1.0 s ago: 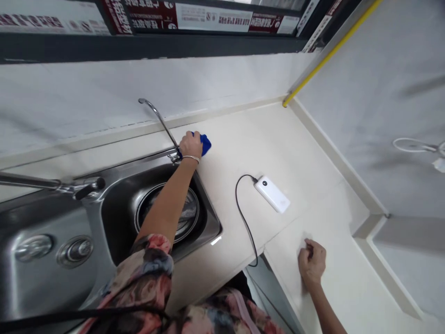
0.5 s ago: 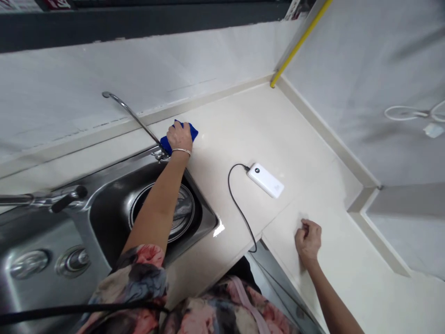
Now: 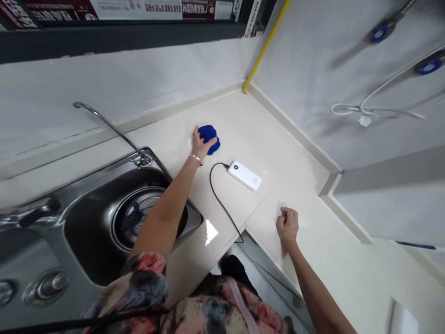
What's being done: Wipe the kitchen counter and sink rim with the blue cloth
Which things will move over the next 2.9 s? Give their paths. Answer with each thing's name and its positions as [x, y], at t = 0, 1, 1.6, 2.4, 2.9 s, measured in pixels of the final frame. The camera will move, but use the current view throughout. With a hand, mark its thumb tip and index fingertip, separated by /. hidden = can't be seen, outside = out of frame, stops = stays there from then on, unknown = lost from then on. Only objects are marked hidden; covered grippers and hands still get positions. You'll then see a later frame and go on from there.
blue cloth: [209, 139] [206, 139] [202, 140] [269, 157] [298, 245]
left hand: [213, 140]/[202, 126] [200, 172]/[187, 157] [200, 172]/[187, 158] [197, 169]/[184, 157] [199, 166]/[183, 155]
right hand: [284, 217]/[281, 210] [277, 180]/[273, 175] [195, 147]/[193, 135] [265, 160]/[266, 151] [295, 255]/[296, 240]

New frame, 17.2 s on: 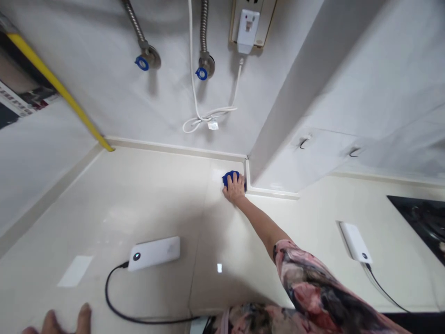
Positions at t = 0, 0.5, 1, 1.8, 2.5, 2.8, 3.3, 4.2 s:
blue cloth: [234, 181] [236, 168] [234, 185] [289, 225] [224, 179] [196, 166] [117, 219] [131, 196]
right hand: [225, 187]/[229, 176] [228, 171]/[232, 162] [228, 194]/[231, 182] [285, 232]/[284, 219] [217, 187]/[219, 175] [189, 175]/[189, 165] [120, 230]/[108, 231] [130, 203]/[123, 197]

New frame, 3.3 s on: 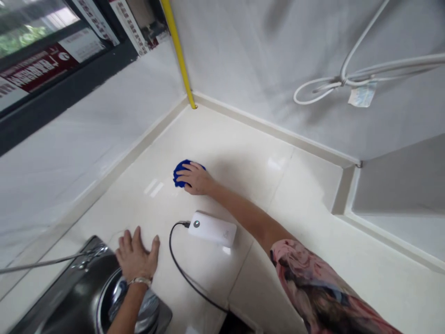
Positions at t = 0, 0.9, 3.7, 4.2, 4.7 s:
blue cloth: [186, 173] [200, 156] [312, 262] [416, 328] [416, 279]
right hand: [186, 184]/[178, 181] [197, 162]/[193, 153] [298, 279]/[300, 259] [388, 326]/[400, 309] [398, 275]/[408, 266]

